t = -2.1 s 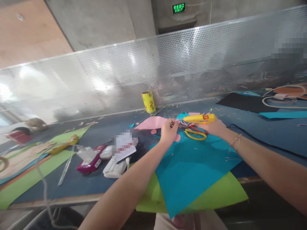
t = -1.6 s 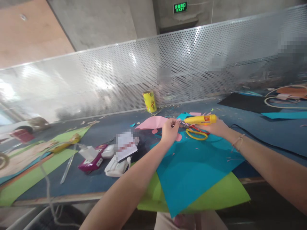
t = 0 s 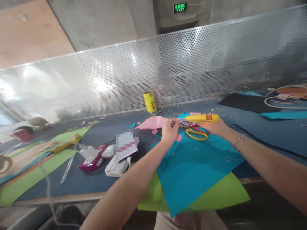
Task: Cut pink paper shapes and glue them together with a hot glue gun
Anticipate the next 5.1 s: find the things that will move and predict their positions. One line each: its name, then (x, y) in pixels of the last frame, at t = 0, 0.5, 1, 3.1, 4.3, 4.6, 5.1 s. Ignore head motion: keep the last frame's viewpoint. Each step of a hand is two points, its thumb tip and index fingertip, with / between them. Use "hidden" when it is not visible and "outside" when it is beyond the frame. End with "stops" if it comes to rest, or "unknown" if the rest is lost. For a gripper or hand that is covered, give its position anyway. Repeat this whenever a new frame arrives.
yellow hot glue gun: (203, 119) (200, 120) (201, 120) (211, 110) (197, 122) (195, 123) (195, 125)
left hand: (180, 120)/(180, 124) (179, 121)/(180, 124) (179, 121)/(180, 124) (177, 120)/(178, 123) (174, 120)/(175, 122) (172, 120)/(175, 122) (175, 121)/(177, 123)
right hand: (195, 123)/(192, 119) (194, 124)/(193, 124) (195, 125)/(195, 124) (202, 116)/(205, 118) (192, 130)/(191, 129) (190, 130)/(187, 126) (194, 131)/(197, 133)

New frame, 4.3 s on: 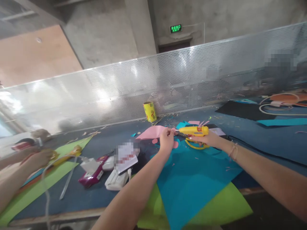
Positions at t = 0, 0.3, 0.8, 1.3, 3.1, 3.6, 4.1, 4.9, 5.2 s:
right hand: (190, 139)/(189, 138) (189, 139)/(186, 136) (193, 140)/(196, 142) (192, 138)/(194, 139) (194, 136)/(195, 137) (195, 135)/(197, 137) (194, 138)/(195, 138) (193, 139)/(196, 141) (193, 139)/(196, 140)

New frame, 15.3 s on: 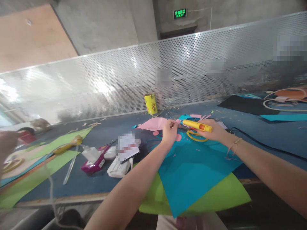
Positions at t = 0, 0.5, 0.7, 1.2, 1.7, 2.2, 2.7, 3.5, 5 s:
right hand: (195, 131)/(198, 132) (195, 131)/(198, 132) (196, 131)/(197, 132) (196, 131)/(198, 132) (197, 131)/(197, 132) (196, 128)/(192, 124) (192, 131)/(197, 131) (194, 132)/(200, 134) (195, 131)/(200, 133)

